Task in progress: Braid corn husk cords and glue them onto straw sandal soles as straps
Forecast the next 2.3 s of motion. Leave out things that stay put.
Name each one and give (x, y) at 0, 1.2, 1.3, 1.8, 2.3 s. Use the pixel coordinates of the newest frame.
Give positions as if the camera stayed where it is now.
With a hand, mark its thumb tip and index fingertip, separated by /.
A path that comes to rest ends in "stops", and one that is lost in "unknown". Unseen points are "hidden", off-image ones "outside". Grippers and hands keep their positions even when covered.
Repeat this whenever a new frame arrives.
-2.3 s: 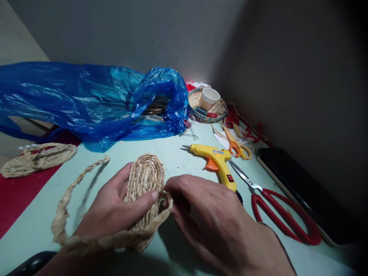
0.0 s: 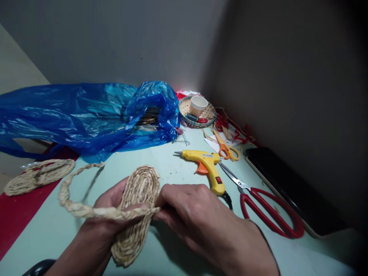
woven straw sandal sole: hidden (129, 254) (131, 252) (149, 238) (153, 237)
braided corn husk cord: (101, 212) (148, 248) (150, 237) (164, 221) (164, 227)
right hand: (161, 213)/(165, 221) (134, 219)/(115, 211) (137, 214)/(125, 206) (164, 197)/(154, 198) (163, 195)/(161, 205)

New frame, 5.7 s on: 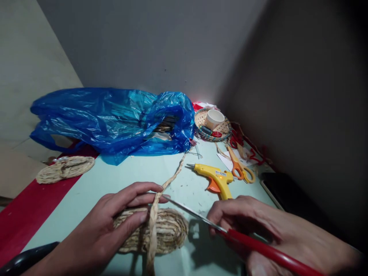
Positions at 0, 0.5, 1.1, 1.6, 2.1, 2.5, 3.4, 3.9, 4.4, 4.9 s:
woven straw sandal sole: (151, 230) (154, 240) (166, 253) stops
braided corn husk cord: (153, 226) (159, 238) (165, 237) (162, 236) (163, 248) (161, 251) (159, 254) (160, 259) (157, 261) (156, 260)
large red-handled scissors: (241, 239) (238, 253) (234, 246) (232, 241) (231, 246) (229, 246) (220, 251) (211, 249) (202, 253) (208, 252)
left hand: (148, 206)/(157, 187) (158, 216)/(168, 202) (161, 216)/(172, 194) (165, 211)/(166, 219) (173, 223)/(177, 228) (177, 224)/(171, 235) (178, 224)/(172, 236) (182, 233)/(173, 232) (177, 233)/(177, 237) (176, 228)/(171, 240)
right hand: outside/(209, 235) outside/(213, 246) (207, 270)/(207, 253) (208, 257)/(208, 242) (212, 271)/(207, 249) outside/(205, 248) outside/(217, 262) (190, 262)/(210, 267) outside/(198, 262) (181, 256)/(204, 268)

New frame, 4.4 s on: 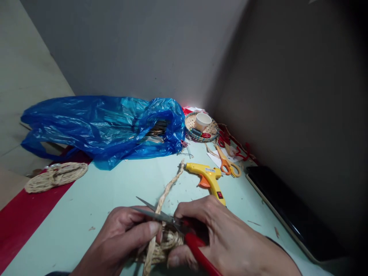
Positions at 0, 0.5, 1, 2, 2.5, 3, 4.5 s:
woven straw sandal sole: (159, 245) (159, 245) (159, 245) (141, 247) (147, 244) (150, 239) (151, 223)
braided corn husk cord: (151, 248) (150, 246) (148, 248) (153, 237) (166, 234) (167, 233) (141, 224)
large red-handled scissors: (193, 239) (198, 239) (230, 169) (236, 181) stops
left hand: (169, 221)/(169, 227) (168, 217)/(164, 230) (160, 208)/(162, 223) (151, 205)/(140, 236) (146, 221)/(148, 220) (149, 217)/(152, 225) (156, 205)/(150, 211)
right hand: (167, 263)/(189, 248) (173, 244)/(195, 253) (236, 178)/(237, 176) (160, 216)/(158, 219) (161, 219)/(156, 231) (164, 216)/(162, 230) (172, 191)/(162, 203)

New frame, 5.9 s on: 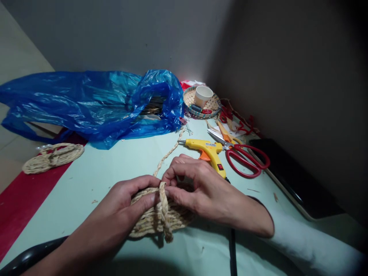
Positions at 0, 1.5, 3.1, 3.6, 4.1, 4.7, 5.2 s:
woven straw sandal sole: (156, 213) (139, 178) (104, 154) (106, 156) (117, 168) (135, 179) (144, 182)
braided corn husk cord: (164, 207) (136, 179) (104, 142) (108, 147) (117, 164) (136, 172) (145, 178)
left hand: (163, 193)/(171, 188) (142, 176)/(132, 158) (111, 142)/(97, 142) (108, 144)/(99, 146) (117, 155)/(112, 151) (135, 163)/(129, 163) (144, 168)/(129, 167)
right hand: (164, 190)/(166, 193) (173, 166)/(165, 155) (167, 197)/(169, 203) (129, 235)/(151, 232) unknown

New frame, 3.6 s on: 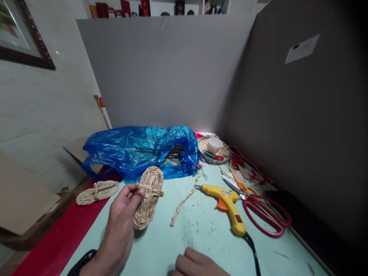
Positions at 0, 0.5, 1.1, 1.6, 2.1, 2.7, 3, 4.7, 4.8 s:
woven straw sandal sole: (148, 197) (157, 208) (166, 221) (173, 224) (177, 231) (171, 222) (162, 215) (177, 240) (177, 241)
braided corn husk cord: (149, 189) (157, 205) (169, 213) (174, 220) (177, 225) (171, 219) (163, 205) (183, 237) (181, 240)
left hand: (151, 188)/(143, 188) (159, 197)/(153, 193) (167, 205)/(161, 205) (175, 211)/(162, 208) (171, 215)/(165, 212) (171, 209)/(160, 203) (164, 200)/(158, 203) (186, 221)/(179, 224) (187, 223)/(180, 226)

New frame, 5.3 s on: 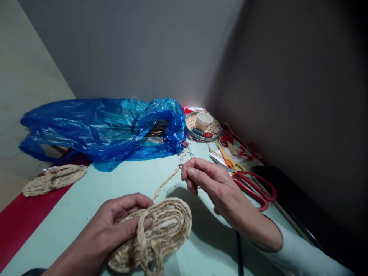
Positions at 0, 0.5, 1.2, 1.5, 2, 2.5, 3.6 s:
woven straw sandal sole: (152, 234) (152, 230) (146, 237) (144, 243) (142, 249) (143, 233) (123, 197)
braided corn husk cord: (142, 242) (154, 244) (168, 233) (165, 243) (161, 255) (144, 232) (129, 188)
left hand: (158, 212)/(155, 211) (163, 216)/(157, 213) (158, 224)/(165, 210) (161, 225)/(168, 219) (156, 226)/(165, 230) (150, 215)/(156, 210) (124, 180)/(117, 184)
right hand: (184, 168)/(185, 184) (176, 196)/(173, 205) (166, 217)/(158, 219) (163, 219)/(156, 222) (162, 225)/(165, 241) (174, 199)/(160, 196) (186, 178)/(198, 195)

